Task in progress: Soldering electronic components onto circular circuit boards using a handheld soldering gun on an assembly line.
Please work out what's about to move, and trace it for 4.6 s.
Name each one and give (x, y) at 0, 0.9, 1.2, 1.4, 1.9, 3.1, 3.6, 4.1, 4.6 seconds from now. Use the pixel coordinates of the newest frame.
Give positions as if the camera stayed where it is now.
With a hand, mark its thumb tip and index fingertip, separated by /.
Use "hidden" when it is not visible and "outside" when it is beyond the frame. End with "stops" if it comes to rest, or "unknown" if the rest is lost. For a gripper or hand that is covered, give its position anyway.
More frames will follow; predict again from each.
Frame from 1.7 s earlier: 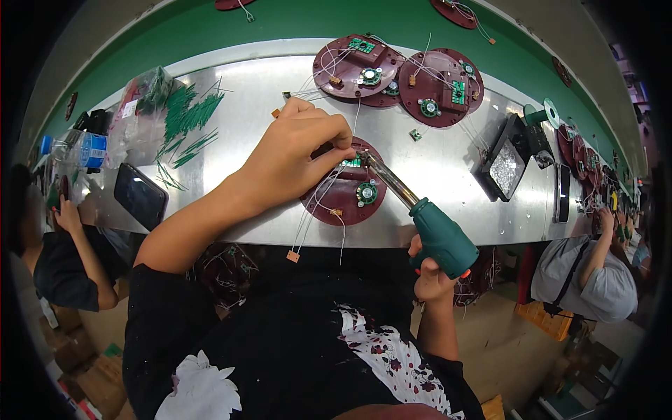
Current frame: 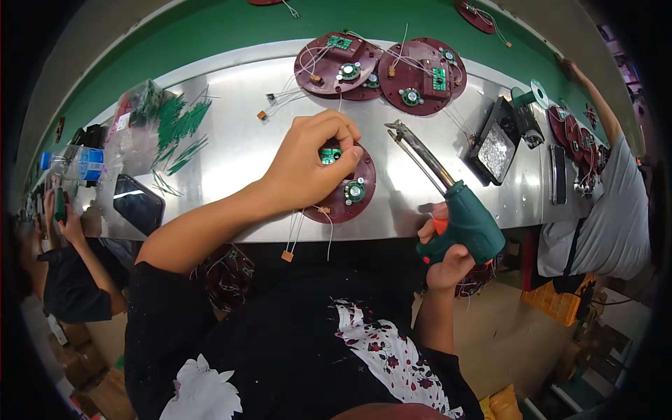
green soldering gun: (464, 218) (444, 223) (452, 224) (453, 225) (475, 224) (486, 207) stops
maroon circular board with wires: (335, 182) (335, 182) (335, 182) (335, 182) (321, 182) (209, 13) stops
maroon circular board with wires: (266, 2) (266, 2) (266, 2) (266, 2) (266, 2) (300, 156) (314, 195) (319, 178) (320, 174)
left hand: (355, 157)/(342, 153) (348, 164)/(336, 162) (349, 164)/(336, 161) (350, 163)/(335, 159) (312, 220)/(348, 131) (314, 188)/(314, 113) (281, 201)/(260, 165) (311, 203)/(328, 167) (313, 195)/(330, 184)
right hand: (467, 256)/(444, 208) (443, 262)/(426, 218) (451, 259)/(428, 218) (452, 259)/(428, 218) (477, 259)/(444, 218) (491, 242)/(460, 207) (491, 240)/(461, 209) stops

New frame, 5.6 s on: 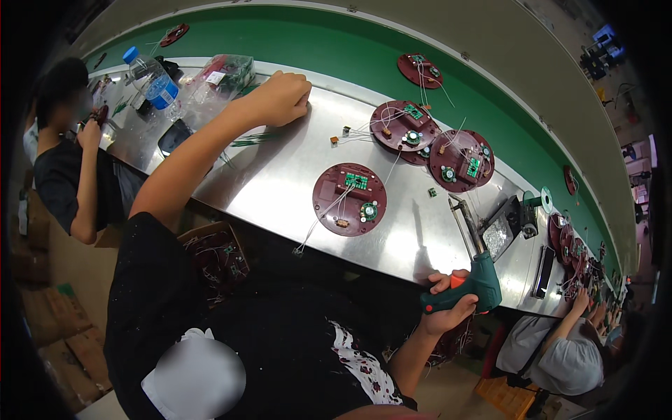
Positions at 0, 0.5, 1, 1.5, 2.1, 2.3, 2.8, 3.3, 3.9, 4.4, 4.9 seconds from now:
green soldering gun: (481, 278) (479, 278) (452, 285) (442, 297) (439, 296) (446, 297) (451, 293) (453, 293) (434, 295) stops
left hand: (303, 104)/(298, 101) (358, 171)/(354, 167) (379, 201)/(381, 195) (380, 206)/(383, 200) (382, 204)/(384, 199) (384, 206)/(382, 201) (381, 203)/(382, 197) (375, 197)/(371, 191) (372, 202)/(369, 194) stops
right hand: (477, 300)/(458, 272) (476, 300)/(460, 271) (441, 308)/(433, 269) (429, 321)/(425, 282) (425, 319)/(416, 284) (433, 321)/(423, 285) (441, 318)/(430, 282) (444, 317)/(430, 281) (421, 316)/(409, 286) (423, 313)/(412, 285) (427, 317)/(420, 283)

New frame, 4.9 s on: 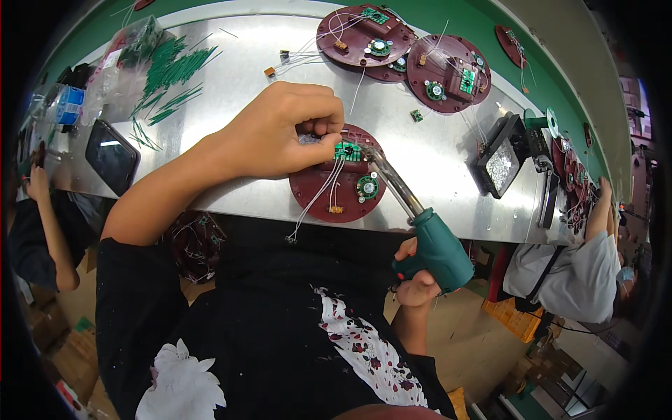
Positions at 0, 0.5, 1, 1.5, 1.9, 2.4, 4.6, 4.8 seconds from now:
green soldering gun: (437, 246) (439, 244) (435, 246) (440, 251) (429, 252) (432, 255) (457, 251) (458, 251)
right hand: (428, 280)/(414, 229) (428, 281)/(403, 237) (421, 277)/(405, 233) (424, 281)/(408, 236) (413, 273)/(398, 242) (416, 281)/(398, 245) (449, 285)/(430, 229) (450, 283)/(431, 229)

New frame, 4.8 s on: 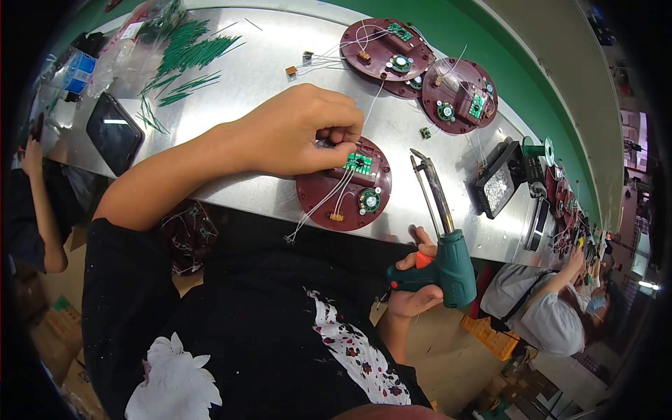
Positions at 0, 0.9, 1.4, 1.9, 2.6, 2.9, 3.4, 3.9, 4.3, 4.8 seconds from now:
green soldering gun: (452, 265) (457, 256) (476, 266) (482, 250) (488, 242) (490, 249) (468, 243) (447, 250) (442, 252) (450, 253)
maroon circular board with wires: hidden outside outside (287, 19) (287, 25) stops
left hand: (342, 148)/(340, 141) (344, 111)/(351, 91) (384, 4)/outside (282, 41)/outside (352, 138)/(353, 133) (363, 133)/(361, 129) (368, 157)/(361, 152) (361, 166)/(352, 160) stops
right hand: (443, 294)/(427, 241) (451, 287)/(432, 236) (466, 297)/(453, 248) (475, 283)/(460, 231) (483, 276)/(459, 223) (483, 280)/(462, 228) (463, 277)/(451, 223) (445, 290)/(421, 236) (434, 289)/(416, 236) (448, 289)/(423, 236)

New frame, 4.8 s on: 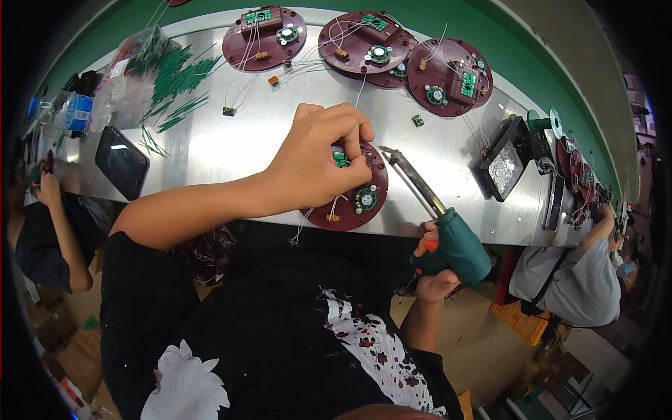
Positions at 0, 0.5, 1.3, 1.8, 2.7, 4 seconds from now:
green soldering gun: (458, 243) (451, 242) (473, 241) (472, 234) (482, 228) (495, 228)
maroon circular board with wires: (344, 187) (344, 187) (344, 187) (356, 192) outside (558, 46)
left hand: (356, 166)/(345, 160) (361, 166)/(344, 161) (360, 164)/(345, 158) (352, 162)/(341, 154) outside (209, 104)/(201, 95)
right hand: (457, 281)/(431, 227) (443, 281)/(425, 227) (469, 282)/(443, 223) (472, 273)/(449, 215) (481, 264)/(466, 215) (498, 260)/(471, 216)

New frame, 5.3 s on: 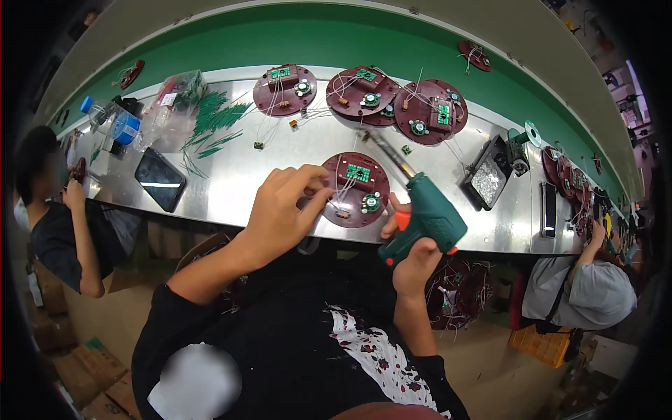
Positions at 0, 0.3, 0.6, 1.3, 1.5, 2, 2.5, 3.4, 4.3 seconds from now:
green soldering gun: (430, 210) (458, 225) (443, 236) (429, 240) (442, 240) (465, 236) (467, 235) (457, 250) (461, 253)
left hand: (327, 194)/(328, 176) (356, 172)/(354, 157) (358, 172)/(361, 158) (358, 173)/(359, 159) (357, 172)/(359, 157) (362, 168)/(366, 153) (376, 168)/(371, 158) (372, 189)/(362, 186) (370, 191)/(360, 187)
right hand: (433, 244)/(400, 202) (452, 260)/(434, 215) (440, 266)/(426, 229) (418, 269)/(418, 235) (434, 268)/(424, 230) (463, 267)/(449, 222) (465, 265)/(447, 225) (460, 283)/(436, 240) (459, 286)/(436, 244)

